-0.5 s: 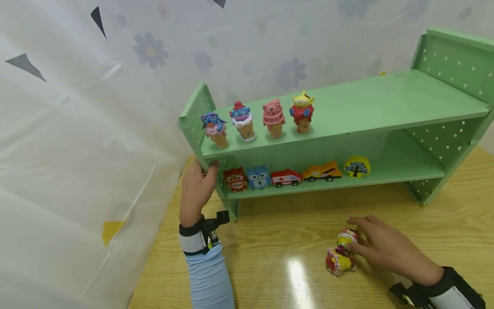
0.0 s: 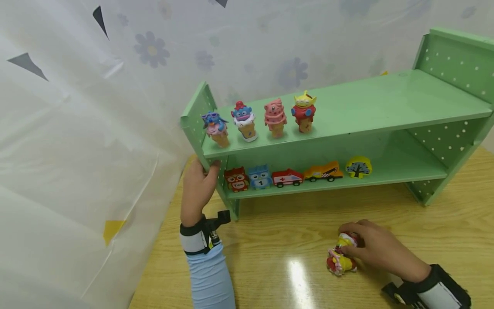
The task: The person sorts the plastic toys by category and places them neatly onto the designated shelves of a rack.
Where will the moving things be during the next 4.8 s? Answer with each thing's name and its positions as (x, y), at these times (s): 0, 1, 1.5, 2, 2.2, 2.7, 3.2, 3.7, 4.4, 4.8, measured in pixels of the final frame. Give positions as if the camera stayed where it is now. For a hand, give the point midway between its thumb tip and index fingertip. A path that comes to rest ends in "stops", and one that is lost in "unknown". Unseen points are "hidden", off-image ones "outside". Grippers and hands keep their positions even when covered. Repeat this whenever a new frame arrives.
pink bear ice cream figure: (347, 242) (348, 213) (352, 157) (340, 111) (338, 105) stops
right hand: (340, 242) (345, 210) (356, 154) (338, 111) (336, 101) (337, 98) (360, 96) (405, 143) (383, 208) (343, 243)

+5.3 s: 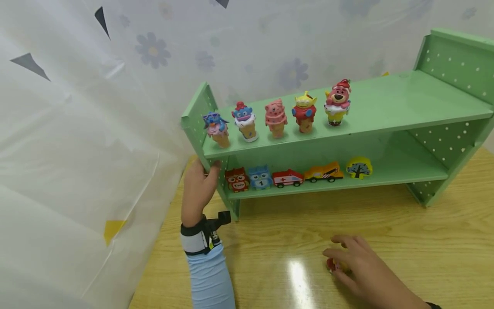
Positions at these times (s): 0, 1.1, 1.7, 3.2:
red, white and yellow ice cream figure: (334, 265) (339, 259) (360, 251) (385, 99)
right hand: (330, 265) (336, 261) (353, 250) (381, 100)

